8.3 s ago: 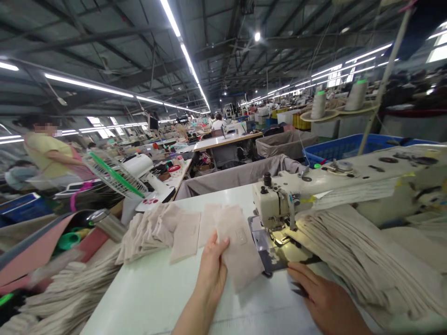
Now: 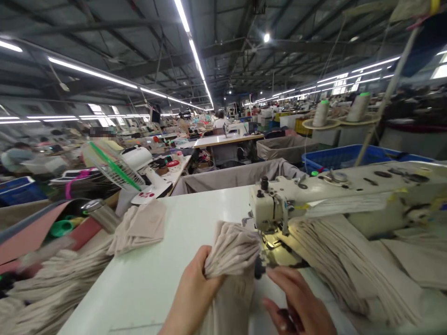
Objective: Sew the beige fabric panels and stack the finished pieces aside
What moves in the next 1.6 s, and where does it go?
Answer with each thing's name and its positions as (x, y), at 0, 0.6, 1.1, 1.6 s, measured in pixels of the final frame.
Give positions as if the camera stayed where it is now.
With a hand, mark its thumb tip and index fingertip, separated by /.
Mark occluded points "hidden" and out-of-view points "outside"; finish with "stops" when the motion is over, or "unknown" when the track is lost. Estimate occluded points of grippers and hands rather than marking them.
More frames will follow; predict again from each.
bundle of beige fabric pieces: (233, 265) (242, 280) (245, 283) (248, 286)
left hand: (222, 270)/(221, 264) (226, 295)/(230, 280) (226, 300)/(230, 286) (226, 307)/(233, 285)
right hand: (274, 301)/(269, 275) (277, 320)/(273, 321) (275, 329)/(279, 273) outside/(282, 330)

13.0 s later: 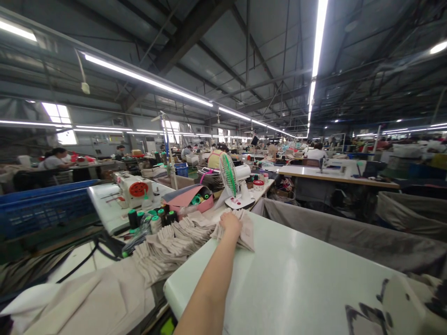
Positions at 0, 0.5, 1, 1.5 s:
bundle of beige fabric pieces: (234, 228) (254, 255) (303, 323) outside

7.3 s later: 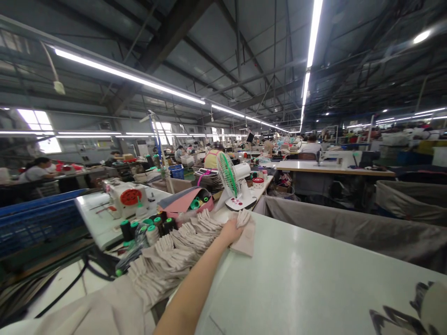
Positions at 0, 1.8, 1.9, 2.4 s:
bundle of beige fabric pieces: (244, 233) (282, 286) (292, 308) outside
left hand: (244, 228)/(240, 223) (284, 278)/(276, 267) (291, 299)/(283, 286) outside

